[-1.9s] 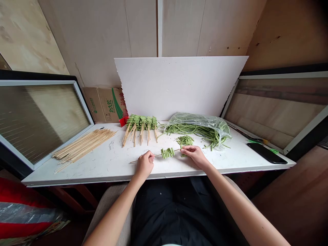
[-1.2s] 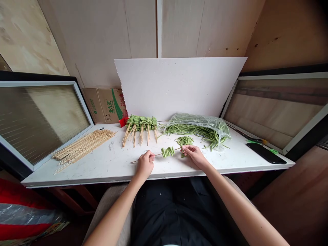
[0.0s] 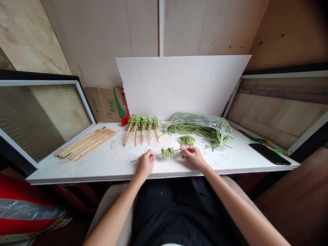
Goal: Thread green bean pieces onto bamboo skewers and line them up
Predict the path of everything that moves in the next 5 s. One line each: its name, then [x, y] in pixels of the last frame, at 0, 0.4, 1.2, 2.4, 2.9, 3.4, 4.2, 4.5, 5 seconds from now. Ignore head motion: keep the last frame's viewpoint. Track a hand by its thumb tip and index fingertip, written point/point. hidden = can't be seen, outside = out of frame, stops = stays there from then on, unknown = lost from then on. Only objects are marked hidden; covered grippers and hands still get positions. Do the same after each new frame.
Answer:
green bean piece: [181, 150] [181, 150] [180, 150] [175, 147] hidden hidden hidden hidden hidden

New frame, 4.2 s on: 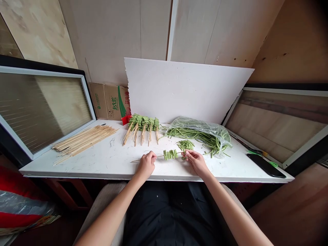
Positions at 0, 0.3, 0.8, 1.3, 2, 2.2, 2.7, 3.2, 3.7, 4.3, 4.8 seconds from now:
green bean piece: [184, 154] [184, 154] [184, 154] [182, 155] [177, 152] hidden hidden hidden hidden hidden hidden

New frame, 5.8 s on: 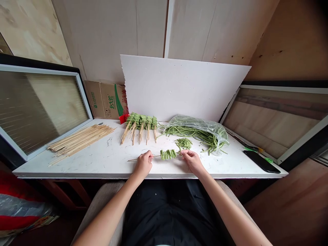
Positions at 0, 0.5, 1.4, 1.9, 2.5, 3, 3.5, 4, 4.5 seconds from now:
green bean piece: [180, 152] [174, 147] hidden hidden hidden hidden hidden hidden hidden
right hand: [181, 152]/[180, 154] [184, 149]/[181, 147] [182, 152]/[178, 153] [184, 150]/[181, 146] [183, 150]/[180, 147] [183, 150]/[181, 147] [181, 152]/[181, 151] [183, 149]/[181, 152] [181, 150]/[181, 154]

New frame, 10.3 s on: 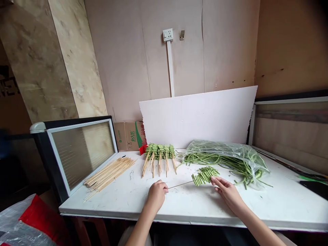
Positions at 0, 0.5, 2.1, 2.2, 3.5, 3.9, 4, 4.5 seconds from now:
bamboo skewer with green bean pieces: [189, 182] [155, 158] [135, 167] [135, 167] [137, 163] [140, 165] stops
left hand: [164, 189]/[169, 192] [145, 176]/[146, 176] [134, 174]/[133, 174] [134, 174]/[134, 174] [137, 167]/[136, 168] [141, 173]/[140, 175] [140, 173]/[140, 175] [138, 175]/[139, 174]

